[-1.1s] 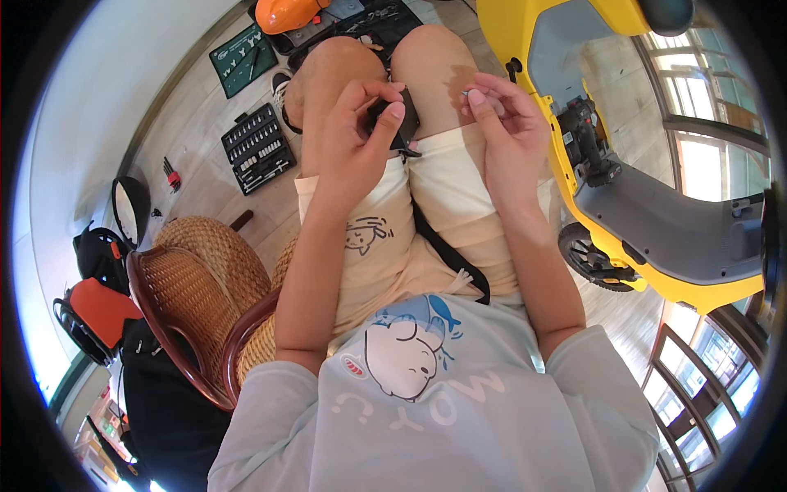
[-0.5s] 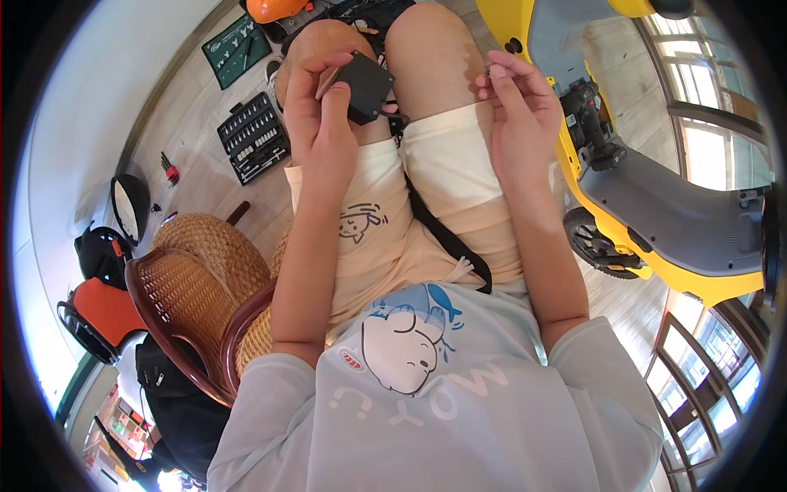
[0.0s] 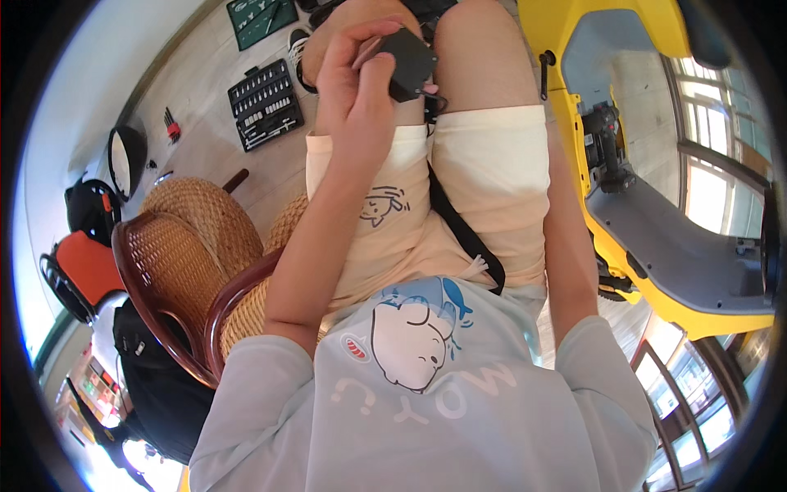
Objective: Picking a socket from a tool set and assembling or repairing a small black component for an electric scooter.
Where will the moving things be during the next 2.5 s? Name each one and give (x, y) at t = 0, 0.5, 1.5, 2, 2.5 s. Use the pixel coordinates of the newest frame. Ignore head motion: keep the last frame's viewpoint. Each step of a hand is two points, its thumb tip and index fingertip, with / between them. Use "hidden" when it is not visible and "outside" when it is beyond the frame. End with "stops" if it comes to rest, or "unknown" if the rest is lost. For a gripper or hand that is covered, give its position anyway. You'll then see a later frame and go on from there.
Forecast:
small black box casing: (405, 64) (400, 62) (387, 61) (406, 27) outside
black circuit module with wires: (433, 107) (431, 104) (427, 100) (417, 79) (467, 20)
left hand: (385, 56)/(399, 26) (375, 56)/(387, 30) (352, 41)/(388, 31) outside outside
right hand: (525, 85)/(506, 81) (562, 134)/(529, 129) (481, 79)/(450, 83) (559, 109)/(549, 104) (470, 39)/(475, 37)

